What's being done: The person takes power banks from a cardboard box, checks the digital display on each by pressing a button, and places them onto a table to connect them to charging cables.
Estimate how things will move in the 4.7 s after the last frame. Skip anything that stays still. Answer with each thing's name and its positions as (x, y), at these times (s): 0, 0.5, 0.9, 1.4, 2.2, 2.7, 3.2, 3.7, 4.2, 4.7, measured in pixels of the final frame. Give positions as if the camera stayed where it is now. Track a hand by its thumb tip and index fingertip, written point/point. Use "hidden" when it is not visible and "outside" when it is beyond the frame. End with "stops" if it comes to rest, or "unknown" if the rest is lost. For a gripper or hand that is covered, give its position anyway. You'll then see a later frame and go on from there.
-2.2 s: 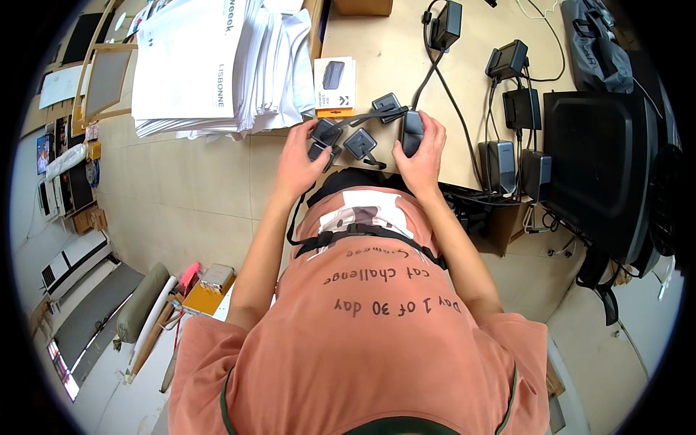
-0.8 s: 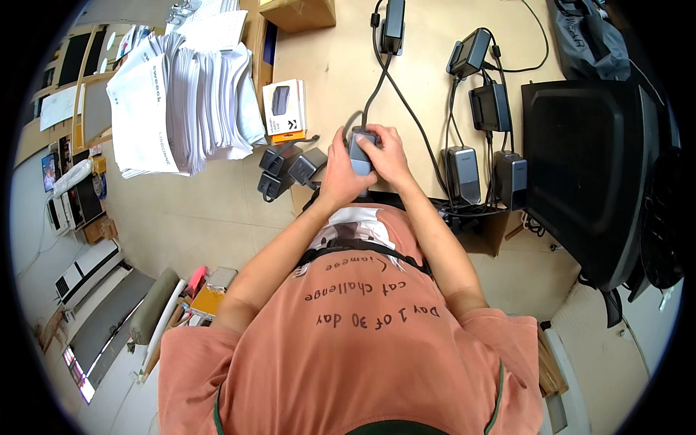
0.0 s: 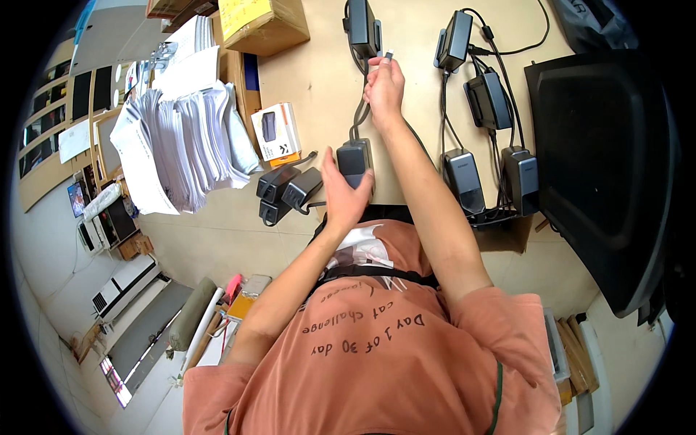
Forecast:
gray power bank with built-in cable: (351, 166) (353, 175) (353, 175) (353, 175) (358, 170) (336, 152) (335, 141) stops
gray power bank with built-in cable: (302, 187) (302, 187) (302, 187) (302, 187) (302, 187) (302, 189) (301, 192) (320, 196) (325, 158) (325, 158)
left hand: (364, 170)/(327, 147) (339, 62)/(361, 28) (330, 73)/(363, 34) (333, 74)/(362, 32) (342, 115)/(341, 107) (334, 134)/(340, 131) (261, 180)/(260, 165) (318, 191)/(340, 174) (341, 172)/(314, 150) (343, 169)/(310, 154)
right hand: (383, 61)/(367, 67) (359, 61)/(346, 72) (362, 59)/(351, 70) (362, 58)/(355, 67) (363, 167)/(379, 150) (347, 147)/(359, 131) (307, 207)/(295, 183) (321, 178)/(320, 153) (394, 148)/(406, 140) (388, 84)/(374, 85)

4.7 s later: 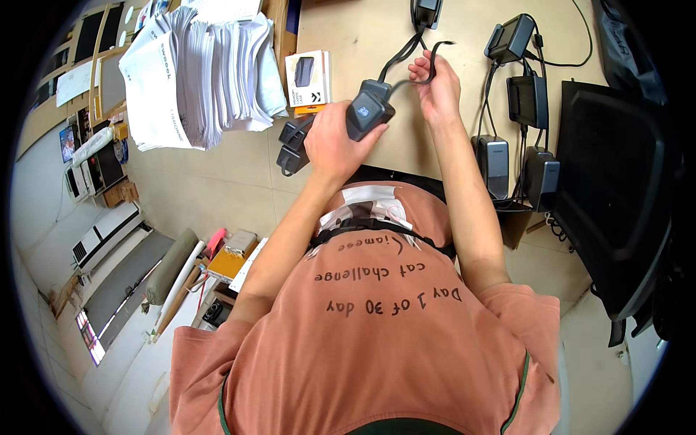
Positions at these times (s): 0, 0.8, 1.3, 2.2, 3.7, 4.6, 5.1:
gray power bank with built-in cable: (367, 114) (362, 107) (358, 119) (358, 119) (346, 110) stops
gray power bank with built-in cable: (296, 130) (296, 130) (296, 130) (296, 130) (296, 130) (275, 139) (349, 147)
left hand: (383, 129)/(351, 106) (378, 116)/(344, 93) (387, 26)/(384, 1) (396, 17)/outside (343, 81)/(366, 89) (262, 153)/(248, 126) (330, 157)/(338, 108)
right hand: (438, 58)/(424, 56) (438, 41)/(412, 38) (412, 27)/(399, 31) (417, 30)/(401, 34) (378, 89)/(353, 89) (344, 158)/(344, 140) (335, 188)/(360, 123)

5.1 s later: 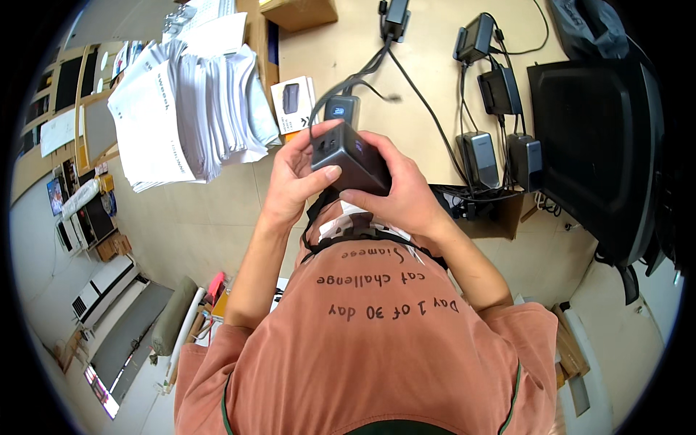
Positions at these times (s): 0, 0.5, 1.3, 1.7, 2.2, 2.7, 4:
gray power bank with built-in cable: (350, 159) (401, 136) (380, 150) (378, 133) (379, 121) (369, 134) (368, 134)
left hand: (337, 168)/(335, 124) (405, 125)/(393, 117) (387, 152)/(365, 129) (377, 156)/(378, 127) (380, 116)/(394, 91) (364, 41)/(389, 19) (352, 53)/(364, 32)
right hand: (345, 199)/(358, 134) (407, 141)/(424, 107) (391, 73)/(404, 69) (402, 51)/(398, 55) (386, 43)/(382, 45) (384, 42)/(379, 43) (403, 51)/(404, 53)

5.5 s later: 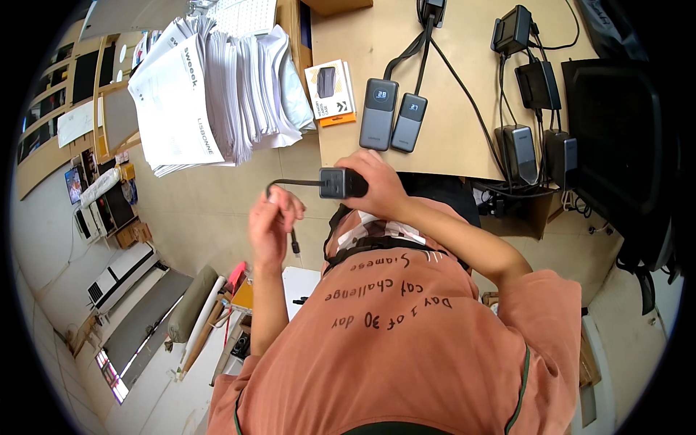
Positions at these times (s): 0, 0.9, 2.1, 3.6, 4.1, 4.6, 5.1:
gray power bank with built-in cable: (343, 183) (410, 121) (397, 130) (391, 121) (394, 105) (394, 105) hidden
left hand: (274, 193)/(284, 210) (428, 25)/(429, 30) (404, 18)/(428, 1) (399, 20)/outside (390, 1)/outside (463, 150)/(468, 139) (470, 256)/(472, 253)
right hand: (345, 201)/(340, 170) (408, 98)/(423, 96) (424, 24)/(415, 28) (432, 24)/(431, 24) (435, 216)/(433, 211) (468, 256)/(468, 254) (497, 220)/(499, 217)

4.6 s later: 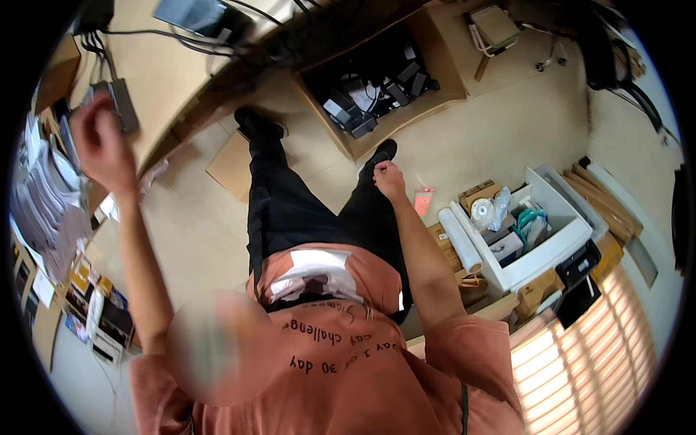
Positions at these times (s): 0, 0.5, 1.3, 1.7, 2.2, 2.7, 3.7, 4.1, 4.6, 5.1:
gray power bank with built-in cable: hidden hidden hidden (360, 129) (363, 124) (358, 149) (362, 190) (367, 192) (370, 193) (360, 191)
silver and black power bank: (337, 112) (337, 112) (337, 112) (337, 112) (337, 112) (337, 112) (337, 112) (348, 102) (371, 102) hidden
tangle of black devices and straps: (363, 122) (363, 122) (363, 122) (363, 122) (363, 122) (363, 122) (363, 122) (363, 122) (363, 122) (345, 123)
left hand: (108, 108)/(108, 94) (377, 166)/(379, 162) (393, 153)/(392, 151) (385, 139)/(384, 136) (360, 127)/(355, 128) (361, 128)/(371, 137) (384, 181)/(381, 190) (389, 182)/(386, 189) (390, 183)/(386, 189) (382, 180)/(378, 185)
right hand: (374, 168)/(374, 166) (387, 105)/(388, 100) (426, 72)/(434, 74) (367, 131)/(367, 119) (371, 130)/(373, 119) (380, 117)/(383, 113) (364, 139)/(359, 139) (369, 114)/(365, 115) (380, 125)/(379, 125) (345, 116)/(342, 116)

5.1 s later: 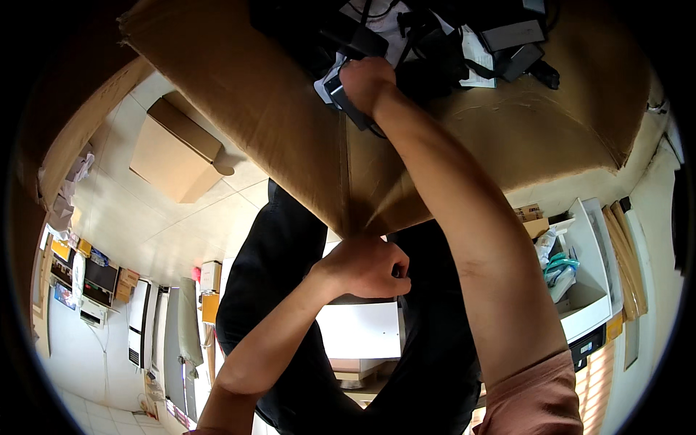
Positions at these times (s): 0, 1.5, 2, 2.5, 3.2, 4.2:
gray power bank with built-in cable: (353, 296) (335, 272) (329, 271) (323, 272) (324, 272) (338, 410)
tangle of black devices and straps: (355, 98) (358, 88) (364, 93) (349, 102) (355, 102) (424, 155)
left hand: (402, 285)/(391, 281) (393, 280)/(382, 277) (388, 281)/(377, 277) (386, 282)/(375, 278) (391, 279)/(378, 276) (369, 402)/(370, 389)
right hand: (357, 85)/(351, 82) (370, 35)/(369, 33) (386, 119)/(387, 109) (358, 59)/(357, 57) (375, 73)/(370, 65) (429, 190)/(425, 184)

